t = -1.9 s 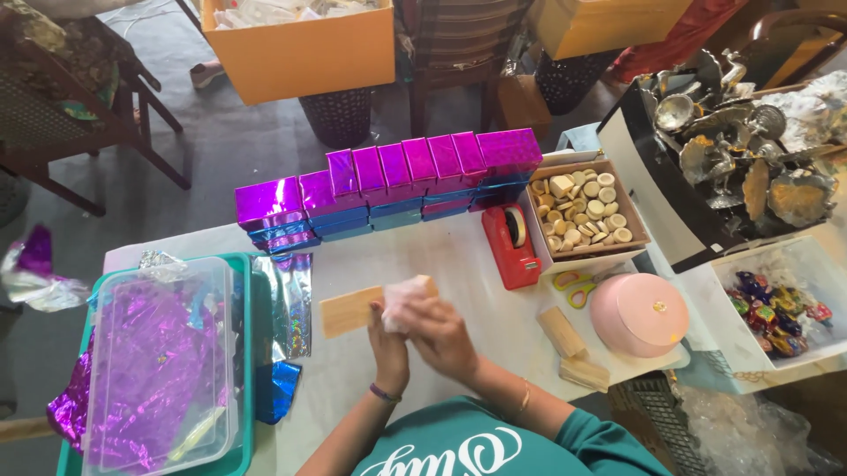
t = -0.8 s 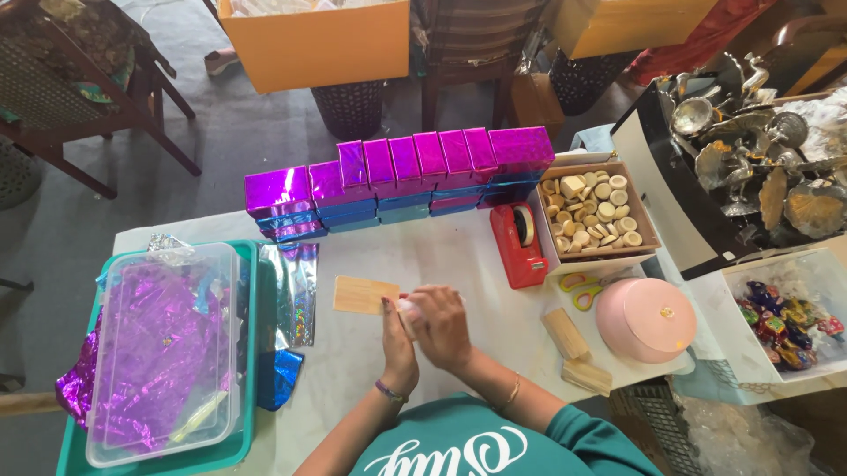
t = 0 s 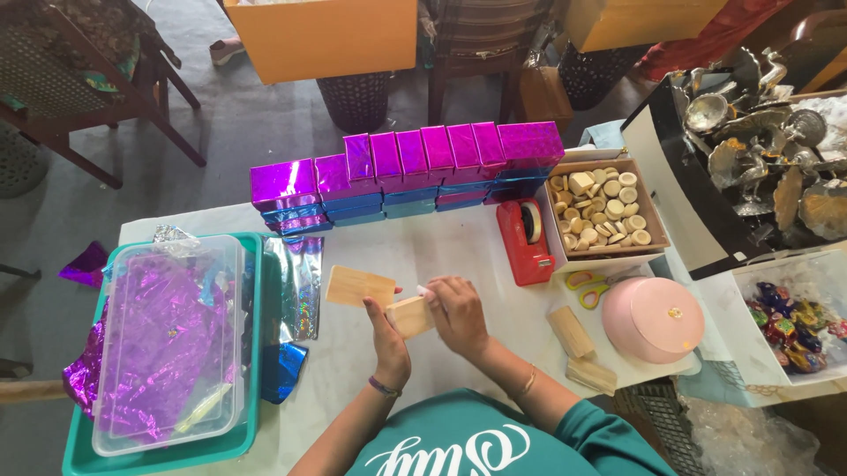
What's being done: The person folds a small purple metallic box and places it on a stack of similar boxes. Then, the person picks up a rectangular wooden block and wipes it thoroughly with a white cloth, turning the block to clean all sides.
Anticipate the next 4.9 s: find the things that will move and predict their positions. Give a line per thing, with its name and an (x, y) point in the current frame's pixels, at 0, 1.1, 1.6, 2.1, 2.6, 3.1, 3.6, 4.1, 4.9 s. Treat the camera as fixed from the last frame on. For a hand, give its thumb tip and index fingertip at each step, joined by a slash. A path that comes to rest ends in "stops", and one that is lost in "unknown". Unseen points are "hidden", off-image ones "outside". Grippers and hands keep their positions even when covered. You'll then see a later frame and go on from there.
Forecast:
wooden block with swivel lid: (401, 315) (376, 294) (389, 290) (376, 289) (372, 291) (376, 292) (377, 292) (399, 310) (391, 285)
white cloth: (426, 294) (432, 278) (427, 286) (416, 285) (405, 303) (400, 305) (403, 308) (422, 314) (405, 316)
left hand: (362, 305)/(395, 290) (373, 295)/(399, 289) (382, 294)/(411, 290) (370, 294)/(394, 287) (366, 296)/(394, 288) (380, 299)/(402, 292) (379, 299)/(404, 283) (381, 295)/(412, 289) (383, 293)/(417, 289)
right hand: (427, 295)/(424, 290) (419, 315)/(405, 299) (412, 331)/(395, 313) (412, 314)/(400, 288) (412, 319)/(404, 289) (412, 320)/(403, 290) (409, 327)/(402, 294) (422, 341)/(416, 299) (412, 344)/(402, 297)

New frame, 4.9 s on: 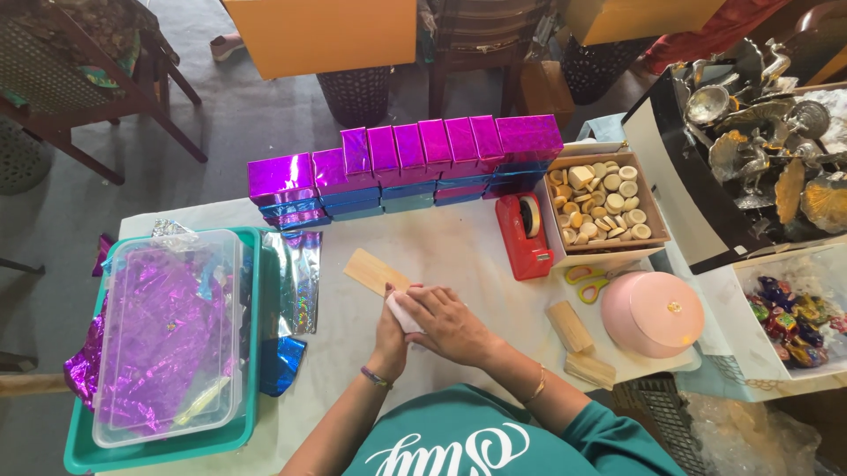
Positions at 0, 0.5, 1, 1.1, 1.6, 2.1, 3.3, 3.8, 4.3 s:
wooden block with swivel lid: (390, 282) (396, 307) (395, 272) (402, 295) (411, 312) (421, 297) (398, 269) (431, 285) (430, 340)
white cloth: (404, 312) (435, 310) (411, 325) (410, 336) (424, 304) (431, 323) (418, 324) (423, 310) (445, 289)
left hand: (382, 290)/(416, 286) (364, 286)/(396, 286) (398, 278)/(398, 276) (397, 280)/(398, 276) (399, 285)/(415, 284) (421, 297)/(416, 276) (392, 275)/(406, 271) (429, 301)/(440, 291) (436, 318)/(438, 326)
right hand: (410, 340)/(400, 294) (428, 331)/(432, 287) (423, 333)/(411, 316) (416, 343)/(406, 324) (438, 314)/(425, 303) (430, 306)/(421, 302) (424, 329)/(411, 314) (420, 314)/(411, 294) (436, 297)/(443, 282)

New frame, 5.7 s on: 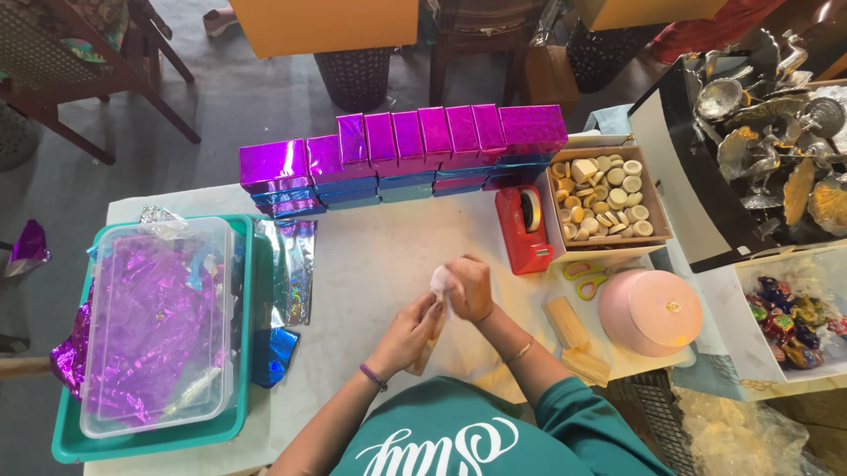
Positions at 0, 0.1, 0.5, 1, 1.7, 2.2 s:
white cloth: (442, 279) (454, 271) (434, 295) (430, 293) (444, 304) (442, 300)
right hand: (445, 279)/(444, 279) (458, 269)/(455, 277) (457, 282)/(449, 270) (430, 315)/(424, 282) (437, 297)/(431, 280) (430, 298)/(425, 278)

